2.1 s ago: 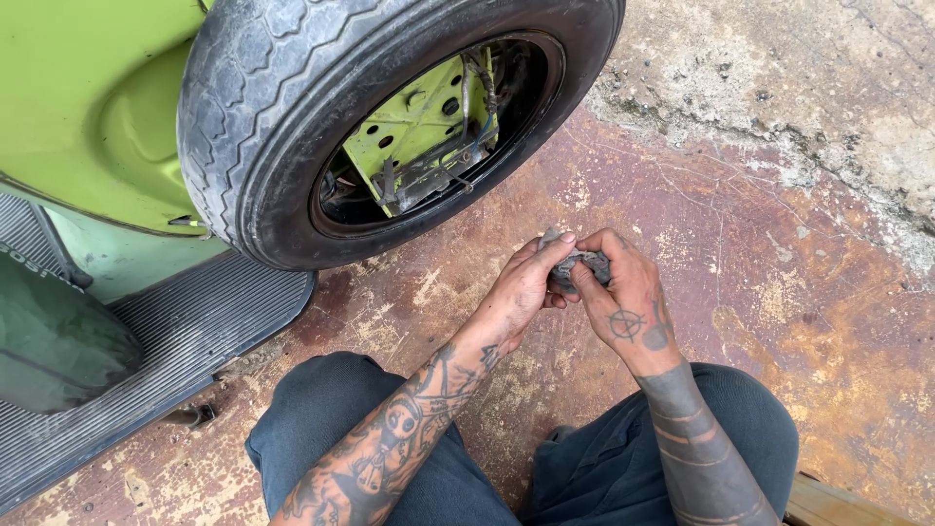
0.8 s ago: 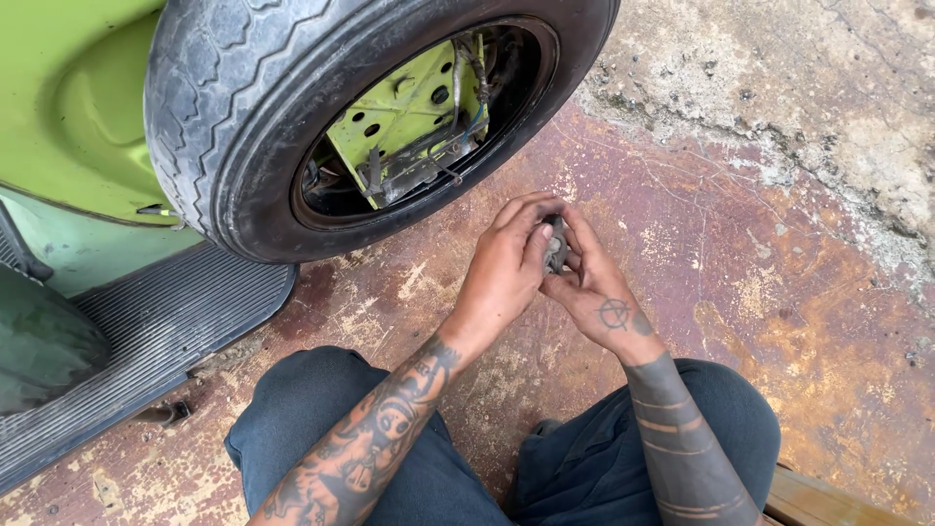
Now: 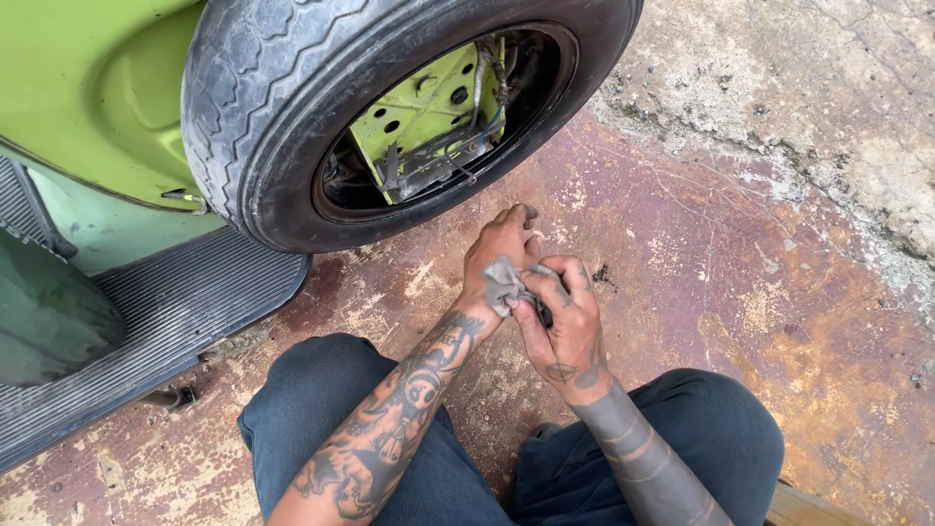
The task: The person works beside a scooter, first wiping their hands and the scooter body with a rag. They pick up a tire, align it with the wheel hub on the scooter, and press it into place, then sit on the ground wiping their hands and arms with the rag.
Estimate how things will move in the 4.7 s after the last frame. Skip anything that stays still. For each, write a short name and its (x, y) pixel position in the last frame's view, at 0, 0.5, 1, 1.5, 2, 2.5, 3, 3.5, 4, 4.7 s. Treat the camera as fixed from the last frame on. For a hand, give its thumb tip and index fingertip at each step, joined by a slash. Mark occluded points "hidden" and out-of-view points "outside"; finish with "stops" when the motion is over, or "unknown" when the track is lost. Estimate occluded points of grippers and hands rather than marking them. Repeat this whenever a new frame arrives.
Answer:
grey cloth rag: (511, 288) (547, 271) (489, 314) (515, 284) (485, 316) (510, 270) (495, 297) (530, 287) (500, 247) (537, 241)
left hand: (533, 242)/(532, 219) (524, 227)/(526, 207) (528, 245)/(520, 230) (513, 247)/(515, 234) (512, 252)/(509, 238) (506, 259)/(509, 250) (509, 243)/(515, 228) (529, 222)/(559, 247) (522, 223)/(508, 255) (562, 254)/(566, 236)
right hand: (517, 294)/(513, 280) (554, 262)/(571, 226) (483, 327)/(474, 314) (509, 276)/(504, 271) (473, 318)/(470, 311) (506, 263)/(502, 257) (492, 297)/(482, 282) (541, 267)/(530, 245) (517, 309)/(500, 259) (574, 265)/(574, 208)

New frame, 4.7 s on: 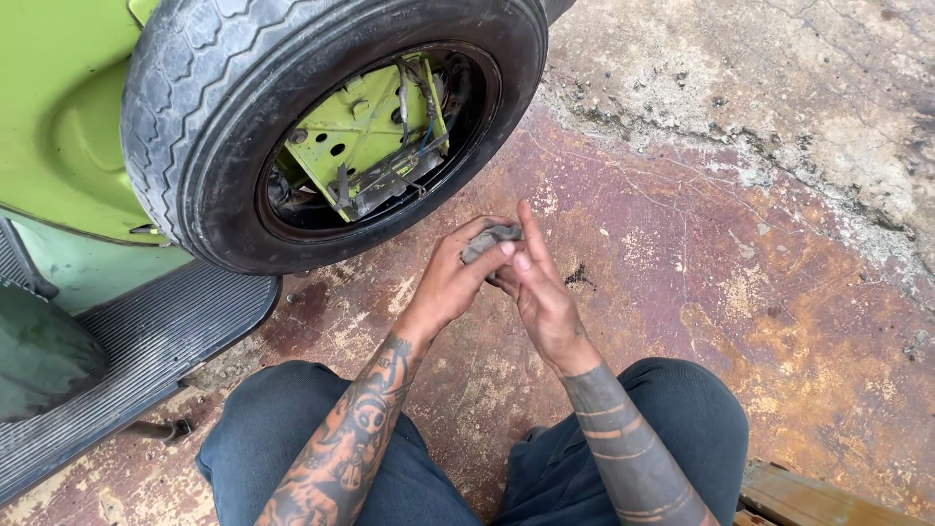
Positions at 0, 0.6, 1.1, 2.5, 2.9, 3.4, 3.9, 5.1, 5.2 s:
grey cloth rag: (489, 241) (496, 248) (491, 239) (486, 264) (514, 247) (519, 260) (522, 266) (544, 247) (544, 247)
left hand: (512, 251)/(518, 234) (509, 262)/(502, 259) (511, 248)/(501, 246) (438, 209)/(490, 204) (460, 221)/(511, 199) (506, 251)/(526, 204) (520, 254)/(536, 221) (507, 302)/(538, 222) (508, 301)/(539, 220)
right hand: (517, 259)/(523, 207) (477, 274)/(522, 190) (523, 254)/(552, 180) (469, 279)/(463, 244) (500, 246)/(511, 230) (527, 236)/(519, 232) (533, 239)/(530, 223) (528, 225)/(542, 228) (528, 223)/(542, 227)

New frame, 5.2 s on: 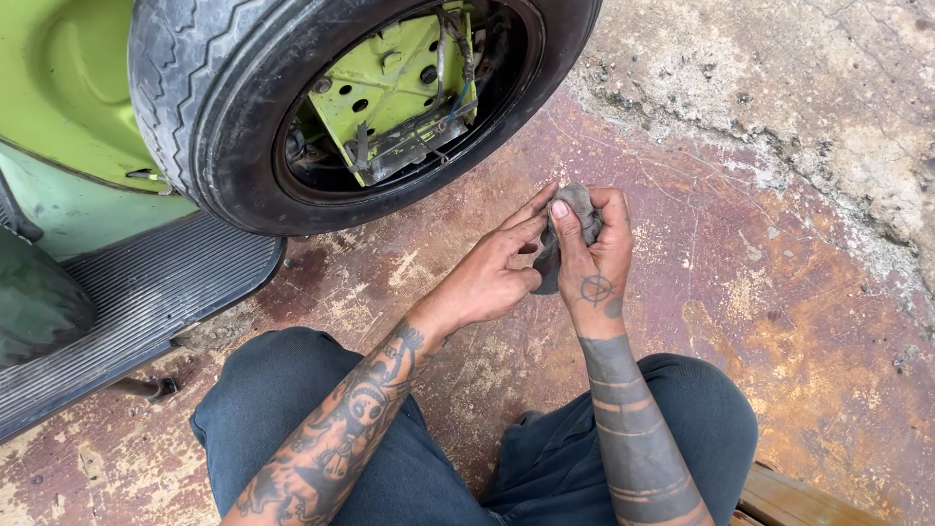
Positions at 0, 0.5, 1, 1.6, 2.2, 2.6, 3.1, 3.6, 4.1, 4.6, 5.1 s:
grey cloth rag: (568, 229) (574, 225) (586, 216) (583, 223) (551, 243) (532, 238) (529, 241) (508, 231) (537, 242) (565, 256) (480, 238)
left hand: (526, 282)/(566, 201) (530, 286)/(571, 205) (547, 299)/(575, 209) (534, 282)/(565, 201) (537, 257)/(556, 193) (525, 210)/(531, 193) (539, 217)/(539, 194) (533, 207)/(504, 220) (549, 230)/(546, 220) (554, 201)/(576, 211) (478, 224)/(498, 189)
right hand: (555, 202)/(568, 208) (565, 195)/(575, 200) (579, 190)/(582, 198) (576, 199)/(584, 201) (547, 208)/(544, 217) (558, 217)/(536, 204) (536, 225)/(543, 215) (513, 246)/(529, 190) (564, 219)/(568, 196) (548, 261)/(563, 229) (484, 272)/(489, 203)

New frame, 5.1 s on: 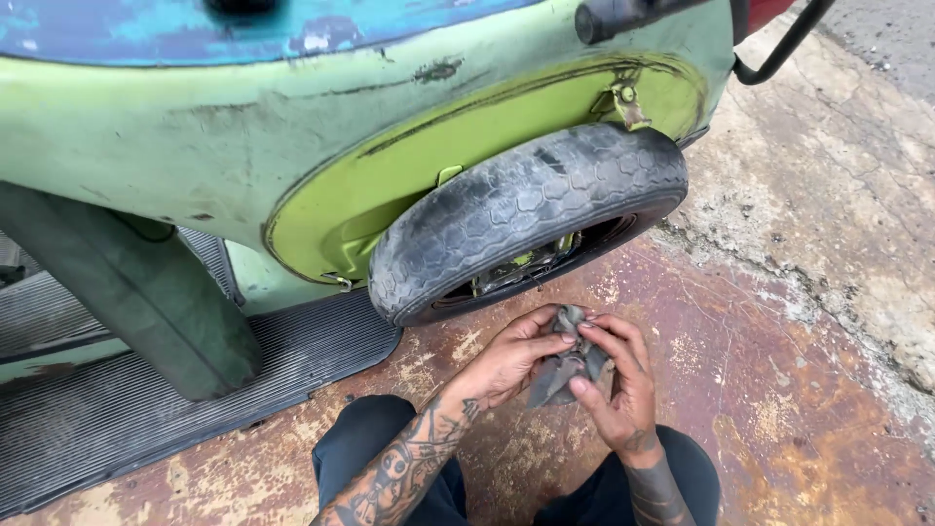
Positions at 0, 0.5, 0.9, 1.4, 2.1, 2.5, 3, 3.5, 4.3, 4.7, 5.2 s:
grey cloth rag: (567, 355) (540, 431) hidden hidden outside outside outside outside (420, 23) (400, 45) (403, 44)
left hand: (565, 343)/(580, 315) (523, 409)/(526, 360) unknown
right hand: (571, 385)/(578, 332) (564, 397)/(544, 351) unknown

